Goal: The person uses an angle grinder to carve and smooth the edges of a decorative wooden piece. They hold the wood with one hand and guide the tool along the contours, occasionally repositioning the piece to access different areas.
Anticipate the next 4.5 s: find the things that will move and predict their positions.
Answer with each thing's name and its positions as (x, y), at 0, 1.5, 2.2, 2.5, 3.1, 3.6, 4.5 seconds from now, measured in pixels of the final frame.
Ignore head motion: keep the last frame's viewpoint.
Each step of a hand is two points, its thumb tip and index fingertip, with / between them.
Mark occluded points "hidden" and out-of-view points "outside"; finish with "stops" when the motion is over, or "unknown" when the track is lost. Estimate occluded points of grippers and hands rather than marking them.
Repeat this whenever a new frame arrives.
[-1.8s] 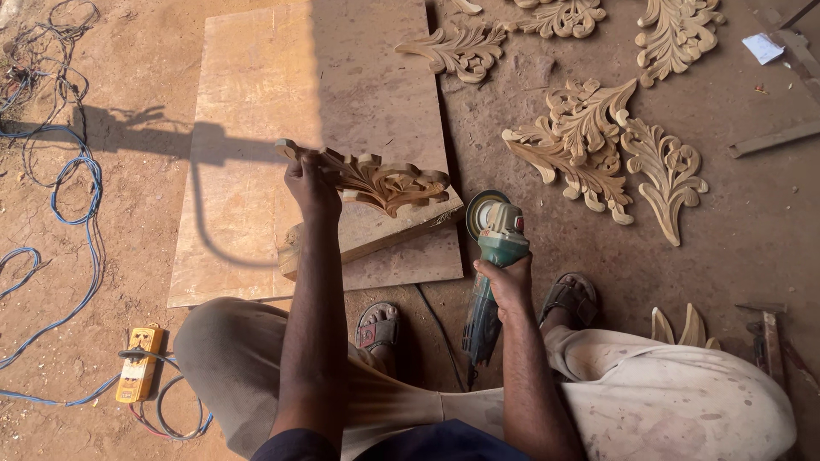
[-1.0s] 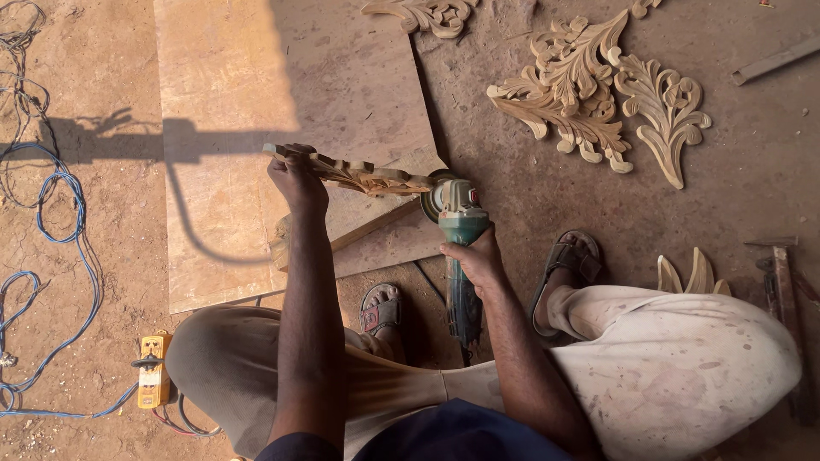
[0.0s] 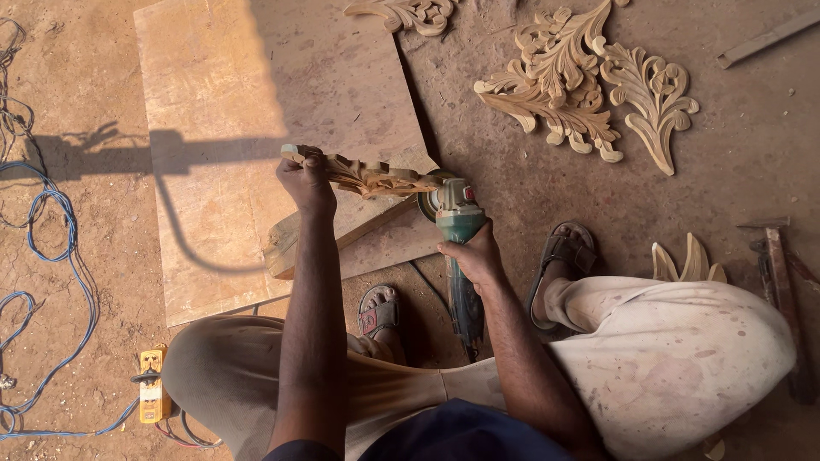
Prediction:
carved wooden leaf ornament: (363, 175) (307, 178) (329, 180) (334, 180) (303, 182) (306, 161) (314, 190)
green angle grinder: (461, 248) (460, 246) (450, 249) (449, 250) (456, 246) (454, 246) (436, 259)
left hand: (309, 164)/(318, 158) (214, 180)/(246, 171) (265, 156)/(279, 166) (269, 155)/(284, 166) (222, 145)/(181, 143) (310, 124)/(282, 75) (344, 178)/(335, 179)
right hand: (441, 246)/(471, 221) (444, 242)/(462, 224) (432, 250)/(460, 219) (432, 251)/(442, 224) (439, 242)/(444, 230) (438, 244)/(442, 229) (421, 257)/(447, 231)

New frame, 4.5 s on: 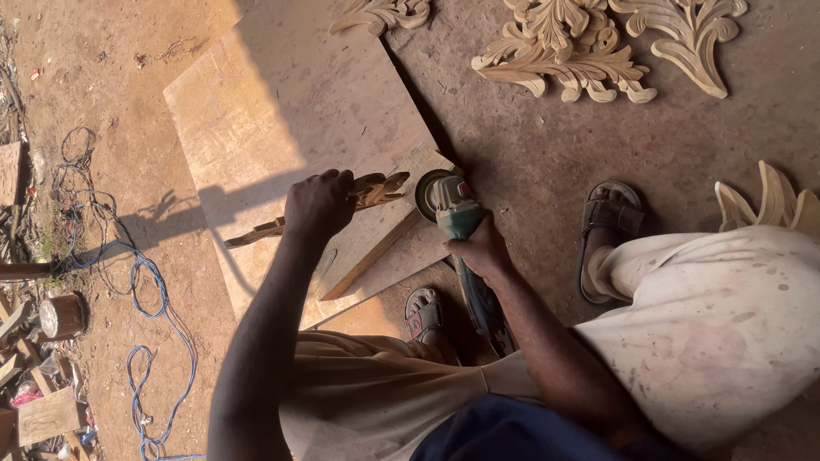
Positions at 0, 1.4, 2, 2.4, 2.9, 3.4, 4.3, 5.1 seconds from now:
carved wooden leaf ornament: (327, 207) (327, 199) (325, 198) (310, 191) (314, 195) (322, 168) (324, 161) (319, 216)
green angle grinder: (466, 246) (457, 247) (452, 246) (455, 245) (458, 249) (446, 248) stops
left hand: (352, 189)/(344, 192) (373, 188)/(368, 182) (358, 187)/(353, 183) (355, 205)/(339, 191) (321, 205)/(329, 206) (341, 199)/(346, 199) (344, 191)/(349, 192) (335, 218)/(340, 213)
right hand: (448, 248)/(473, 214) (441, 251)/(451, 216) (436, 251)/(439, 222) (439, 248)/(444, 219) (444, 261)/(468, 217) (439, 263)/(457, 219) (440, 265)/(455, 220) (433, 264)/(450, 222)

